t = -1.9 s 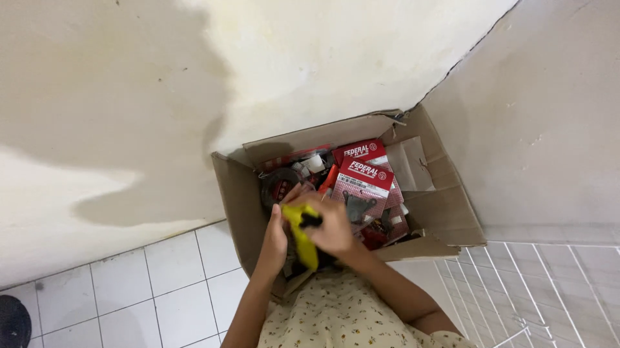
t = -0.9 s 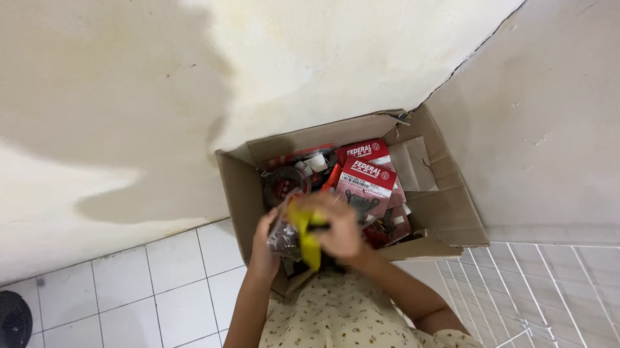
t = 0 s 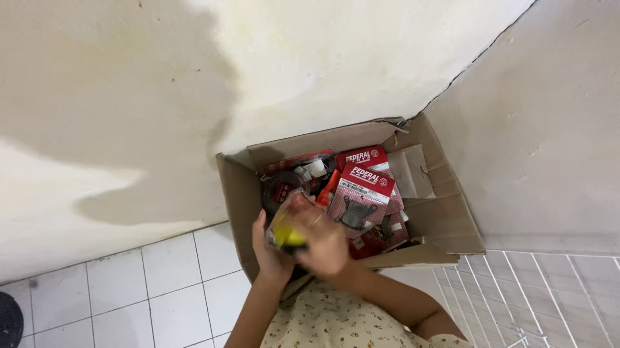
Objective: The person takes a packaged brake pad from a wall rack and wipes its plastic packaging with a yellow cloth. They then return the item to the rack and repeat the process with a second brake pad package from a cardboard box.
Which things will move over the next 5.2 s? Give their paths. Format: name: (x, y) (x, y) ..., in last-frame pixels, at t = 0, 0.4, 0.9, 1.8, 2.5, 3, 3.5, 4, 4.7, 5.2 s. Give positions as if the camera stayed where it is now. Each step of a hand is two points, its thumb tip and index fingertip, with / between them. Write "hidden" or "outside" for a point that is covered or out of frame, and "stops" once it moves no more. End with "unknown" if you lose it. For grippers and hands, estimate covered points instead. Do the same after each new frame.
yellow and black cloth: (290, 237) (293, 225) (286, 237) (284, 231) (283, 238) (281, 239) (294, 238) (298, 236) (297, 222) (274, 250)
clear plastic parts package with red card: (288, 218) (285, 228) (287, 222) (274, 229) (285, 217) (279, 218) (269, 220) (270, 224) (276, 232) (279, 222)
left hand: (259, 215)/(294, 199) (259, 215)/(287, 195) (259, 216)/(282, 193) (247, 220)/(276, 199) (257, 212)/(287, 191) (249, 214)/(278, 189) (231, 210)/(270, 186) (226, 211)/(277, 190) (237, 214)/(281, 195) (242, 212)/(277, 194)
right hand: (296, 241)/(286, 222) (302, 231)/(292, 204) (294, 239)/(273, 230) (297, 244)/(280, 219) (297, 240)/(276, 228) (294, 239)/(272, 229) (314, 236)/(288, 226) (313, 232)/(290, 223) (293, 219)/(289, 209) (287, 241)/(273, 229)

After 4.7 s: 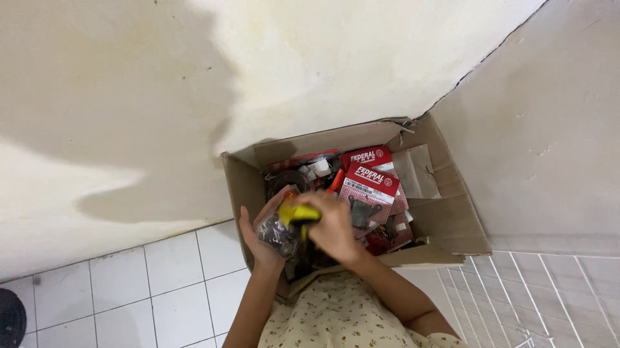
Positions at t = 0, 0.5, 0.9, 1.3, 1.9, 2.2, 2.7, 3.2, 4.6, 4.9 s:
yellow and black cloth: (300, 217) (278, 244) (295, 216) (297, 229) (307, 222) (279, 252) (297, 230) (296, 207) (299, 243) (294, 253)
clear plastic parts package with red card: (279, 226) (283, 216) (270, 219) (284, 217) (282, 229) (286, 216) (273, 222) (273, 224) (277, 225) (279, 209)
left hand: (241, 208)/(284, 190) (246, 206)/(280, 188) (237, 200)/(278, 185) (261, 216)/(275, 197) (268, 217)/(287, 200) (259, 216)/(283, 187) (247, 213)/(276, 188) (253, 218)/(269, 192) (270, 236)/(272, 204) (273, 236)/(268, 206)
right hand: (296, 214)/(293, 203) (290, 235)/(277, 223) (306, 221)/(296, 202) (298, 222)/(294, 211) (302, 218)/(304, 197) (281, 253)/(279, 231) (290, 234)/(298, 216) (292, 203)/(295, 178) (289, 214)/(294, 197) (286, 226)/(292, 208)

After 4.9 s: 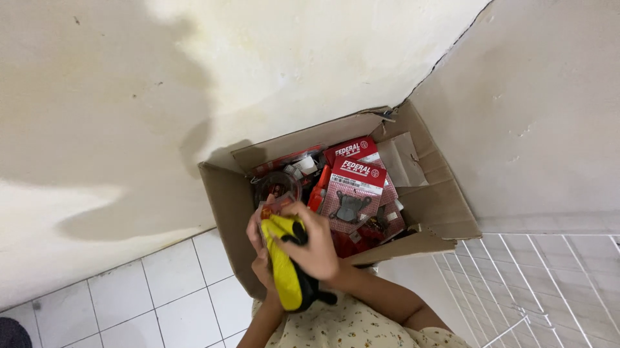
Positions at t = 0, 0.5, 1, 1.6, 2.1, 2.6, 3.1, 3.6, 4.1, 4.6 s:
yellow and black cloth: (289, 259) (285, 251) (303, 259) (298, 236) (296, 231) (285, 238) (285, 258) (288, 211) (281, 226) (287, 215)
clear plastic parts package with red card: (272, 215) (265, 215) (268, 221) (258, 218) (258, 220) (272, 219) (277, 225) (276, 234) stops
left hand: (268, 242)/(262, 212) (254, 232)/(245, 198) (271, 233)/(259, 190) (243, 218)/(245, 205) (243, 211)/(249, 190) (267, 216)/(273, 194) (258, 217)/(275, 196) (256, 218)/(275, 197) (255, 223)/(272, 200) (250, 222)/(271, 200)
right hand: (279, 232)/(283, 214) (282, 250)/(283, 228) (298, 241)/(303, 225) (297, 246)/(295, 218) (294, 239)/(291, 214) (286, 245)/(278, 223) (291, 258)/(275, 245) (289, 223)/(284, 202) (278, 231)/(273, 210) (290, 221)/(275, 207)

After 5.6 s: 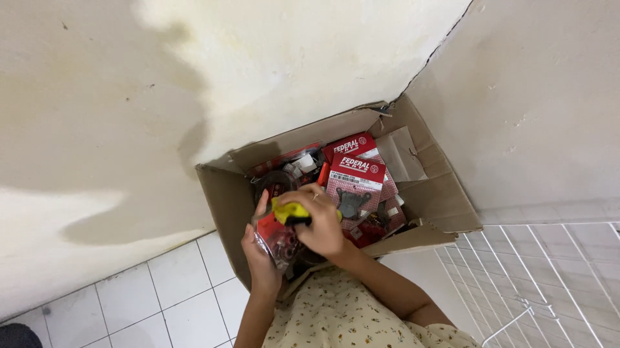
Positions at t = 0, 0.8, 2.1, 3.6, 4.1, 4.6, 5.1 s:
yellow and black cloth: (292, 212) (289, 226) (293, 242) (286, 236) (296, 224) (296, 214) (295, 229)
clear plastic parts package with red card: (277, 238) (279, 235) (253, 226) (277, 222) (276, 228) (282, 237) (281, 234)
left hand: (249, 222)/(270, 196) (251, 218)/(271, 192) (220, 235)/(236, 201) (247, 216)/(277, 195) (255, 215)/(285, 197) (255, 215)/(284, 195) (255, 208)/(286, 192)
right hand: (297, 217)/(280, 205) (299, 232)/(281, 214) (288, 250)/(285, 232) (296, 242)/(280, 226) (301, 229)/(275, 236) (308, 222)/(289, 215) (313, 236)/(288, 227)

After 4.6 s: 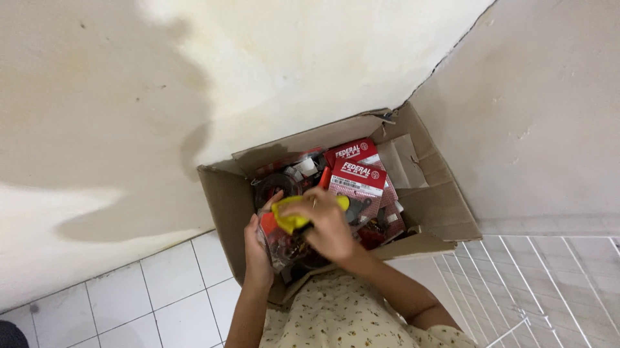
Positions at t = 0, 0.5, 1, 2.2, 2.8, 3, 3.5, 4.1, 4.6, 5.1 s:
yellow and black cloth: (294, 214) (292, 228) (301, 212) (303, 220) (294, 245) (298, 226) (292, 243) (295, 239) (300, 195) (277, 236)
clear plastic parts package with red card: (279, 236) (278, 233) (288, 226) (260, 214) (248, 216) (263, 215) (269, 213) (273, 213) (285, 229) (277, 216)
left hand: (252, 214)/(282, 194) (252, 206)/(283, 191) (266, 195)/(294, 181) (219, 215)/(249, 186) (210, 231)/(234, 189) (227, 224)/(255, 187) (233, 224)/(257, 187) (245, 228)/(265, 192) (252, 217)/(276, 187) (249, 221)/(274, 193)
right hand: (305, 222)/(286, 214) (310, 236)/(285, 226) (308, 225)/(291, 206) (317, 233)/(316, 214) (300, 238)/(301, 209) (304, 234)/(298, 207) (292, 252)/(295, 210) (297, 239)/(292, 218) (295, 213)/(297, 191) (283, 243)/(279, 219)

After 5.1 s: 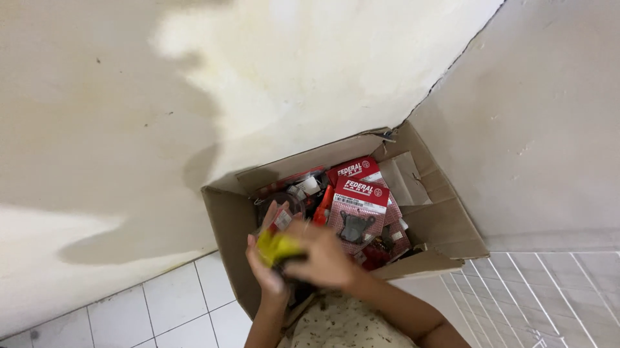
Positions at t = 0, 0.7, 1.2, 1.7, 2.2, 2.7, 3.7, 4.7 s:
yellow and black cloth: (280, 249) (306, 206) (298, 221) (293, 229) (304, 233) (307, 217) (286, 228) (305, 233)
clear plastic parts package with red card: (280, 230) (286, 234) (286, 246) (283, 246) (291, 250) (285, 237) (276, 230) (262, 224)
left hand: (252, 234)/(277, 207) (256, 225)/(280, 201) (263, 223)/(288, 218) (263, 218)/(288, 208) (268, 228)/(293, 222) (250, 222)/(279, 200) (252, 221)/(264, 191) (218, 231)/(250, 188)
right hand: (285, 257)/(283, 233) (306, 224)/(296, 205) (307, 232)/(291, 216) (296, 235)/(283, 217) (305, 237)/(292, 218) (307, 223)/(300, 203) (288, 238)/(283, 205) (300, 240)/(298, 218)

